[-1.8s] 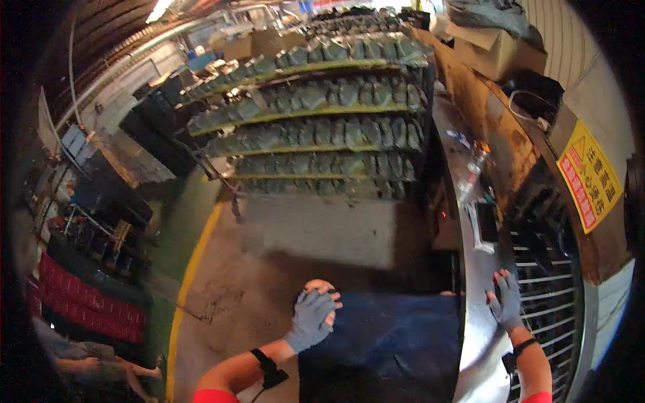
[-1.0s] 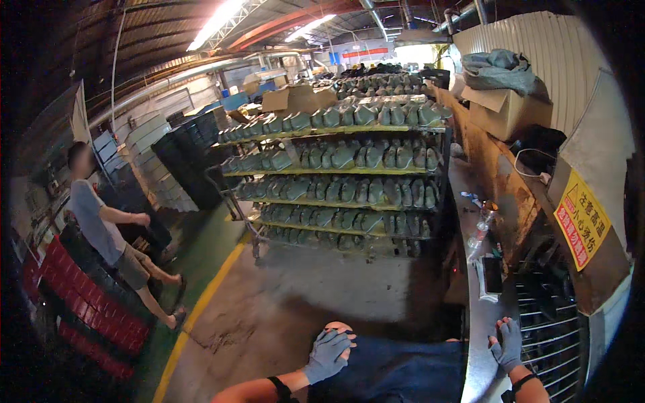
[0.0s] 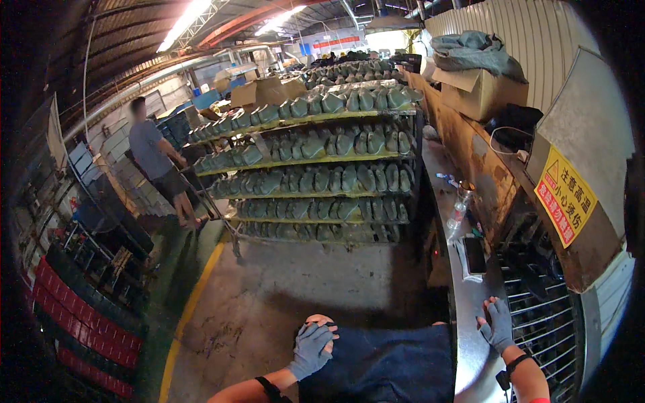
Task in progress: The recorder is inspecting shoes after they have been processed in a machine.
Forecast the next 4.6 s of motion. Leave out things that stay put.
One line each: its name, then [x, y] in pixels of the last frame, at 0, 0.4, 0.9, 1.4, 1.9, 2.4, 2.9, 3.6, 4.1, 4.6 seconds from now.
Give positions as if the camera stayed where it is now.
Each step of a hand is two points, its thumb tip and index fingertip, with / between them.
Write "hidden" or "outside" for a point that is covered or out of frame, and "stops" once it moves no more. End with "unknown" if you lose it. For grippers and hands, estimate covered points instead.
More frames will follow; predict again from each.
left hand: [331, 342]/[336, 336] [330, 345]/[337, 337] [331, 344]/[337, 337] [330, 343]/[336, 337] [331, 343]/[337, 337] [330, 343]/[336, 336] [330, 343]/[335, 335] [333, 342]/[338, 335] [343, 340]/[345, 332] [347, 342]/[350, 338]

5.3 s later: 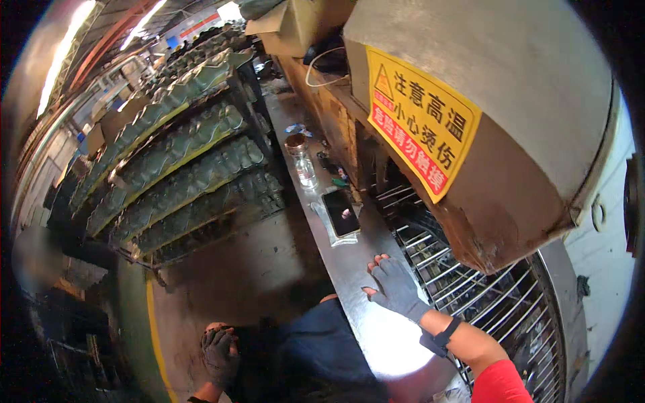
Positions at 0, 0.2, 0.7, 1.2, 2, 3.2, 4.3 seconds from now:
left hand: [234, 343]/[235, 338] [237, 344]/[238, 337] [240, 360]/[234, 349] [228, 365]/[221, 358] [220, 367]/[220, 357] [237, 357]/[240, 350] [219, 348]/[216, 338]
right hand: [369, 291]/[373, 267] [369, 290]/[374, 267] [373, 286]/[374, 261] [372, 282]/[369, 263] [378, 307]/[388, 282] [365, 267]/[376, 245] [341, 315]/[340, 295]

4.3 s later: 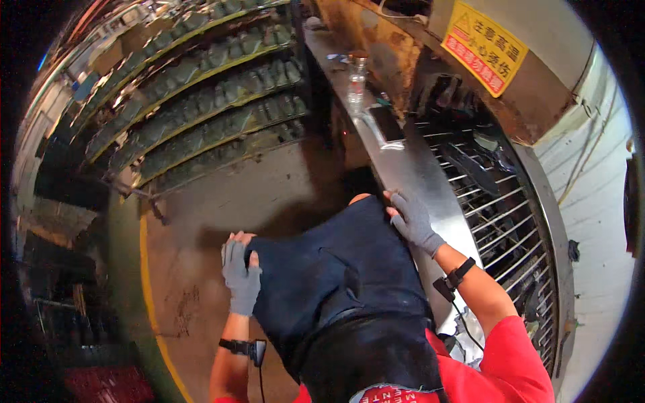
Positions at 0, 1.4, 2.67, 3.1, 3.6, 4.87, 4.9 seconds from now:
left hand: [251, 252]/[249, 240] [320, 218]/[320, 216] [367, 274]/[363, 275] [363, 265]/[360, 265] [357, 266]/[354, 264] [352, 266]/[347, 264] [352, 266]/[347, 264]
right hand: [390, 211]/[389, 192] [428, 198]/[435, 180] [428, 206]/[427, 184] [432, 194]/[431, 175] [425, 200]/[426, 180] [417, 205]/[425, 181] [417, 205]/[425, 181]

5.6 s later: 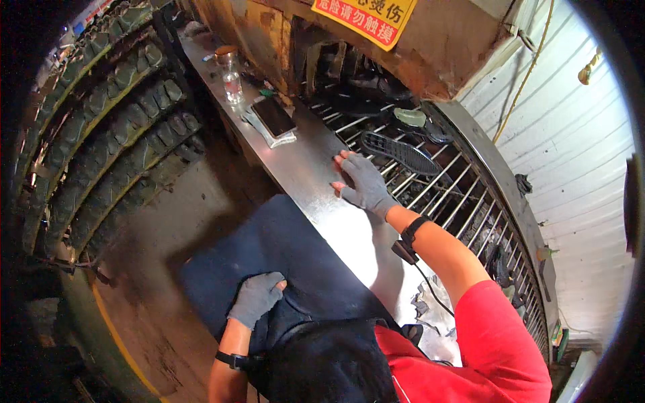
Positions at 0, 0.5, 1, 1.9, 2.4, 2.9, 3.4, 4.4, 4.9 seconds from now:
black rubber shoe sole: [399, 153] [392, 153] [284, 242] [293, 259] [299, 266] [286, 276] [284, 324] [259, 307] [256, 297]
glossy black shoe upper on green last: [418, 124] [418, 124] [418, 124] [417, 138] [434, 171] [401, 213] [292, 288] [263, 292] [273, 299]
left hand: [284, 284]/[279, 283] [291, 272]/[287, 264] [290, 258]/[293, 247] [294, 270]/[298, 267] [295, 270]/[294, 264] [262, 258]/[248, 236] [221, 232]/[264, 211] [202, 245]/[235, 207] [278, 307]/[244, 230]
right hand: [335, 188]/[338, 158] [388, 167]/[394, 139] [336, 253]/[307, 218] [409, 160]/[412, 140] [433, 176]/[445, 160] [414, 222]/[406, 214] [319, 270]/[301, 285] [301, 262]/[282, 280] [306, 275]/[294, 296]

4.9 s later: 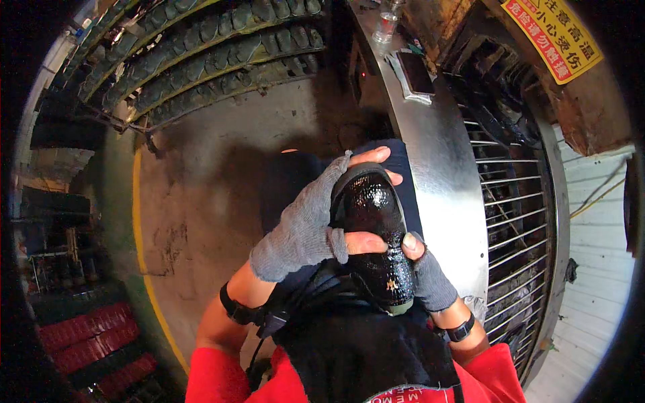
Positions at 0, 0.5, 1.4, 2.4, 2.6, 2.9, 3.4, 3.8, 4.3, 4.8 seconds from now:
black rubber shoe sole: [348, 227] [367, 215] [373, 226] [363, 287] [380, 268] [410, 200] [376, 238] [380, 220] [391, 227] [343, 261]
glossy black shoe upper on green last: [375, 237] [377, 261] [411, 239] [397, 295] [414, 268] [389, 207] [348, 253] [358, 264] [364, 255] [378, 263]
left hand: [382, 248]/[378, 153] [340, 280]/[322, 164] [375, 217]/[377, 190] [371, 221]/[379, 245] [350, 195]/[370, 218] [347, 170]/[369, 179] [294, 192]/[360, 203] [303, 237]/[334, 185] [334, 256]/[306, 197] [367, 143]/[378, 172]
right hand: [406, 230]/[370, 244] [402, 248]/[375, 243] [392, 264]/[398, 205] [376, 312]/[391, 255] [450, 199]/[394, 211] [337, 375]/[339, 315] [377, 277]/[377, 268] [347, 271]/[378, 182] [369, 268]/[375, 189] [423, 220]/[375, 231]

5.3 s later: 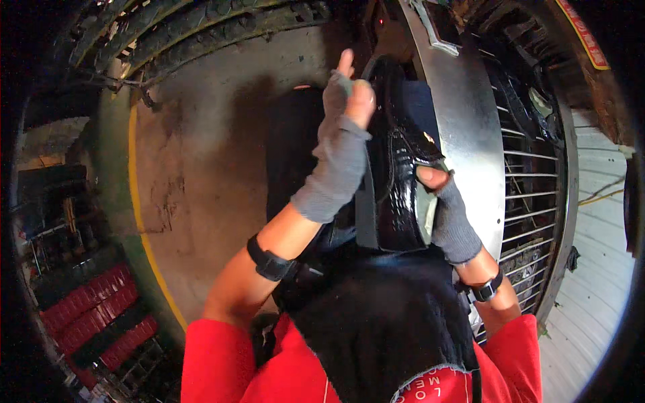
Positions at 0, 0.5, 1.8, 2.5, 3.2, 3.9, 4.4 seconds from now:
black rubber shoe sole: [366, 176] [360, 120] [497, 181] [526, 255] stops
glossy black shoe upper on green last: [401, 161] [393, 109] [530, 191] [548, 275] stops
black rubber shoe sole: [514, 105] [514, 105] [514, 105] [514, 98] [441, 156] [395, 156] [400, 164]
glossy black shoe upper on green last: [544, 111] [544, 111] [544, 111] [544, 111] [544, 111] [536, 140] [497, 182]
left hand: [367, 103]/[350, 72] [360, 147]/[370, 131] [407, 156]/[413, 156] [368, 177]/[369, 183] [425, 176]/[429, 169] [378, 181]/[378, 177] [387, 175]/[387, 172]
right hand: [424, 177]/[401, 164] [410, 137]/[392, 136] [527, 191]/[510, 183] [502, 133]/[508, 129] [499, 122]/[492, 112] [526, 147]/[541, 125] [499, 201]/[488, 172]

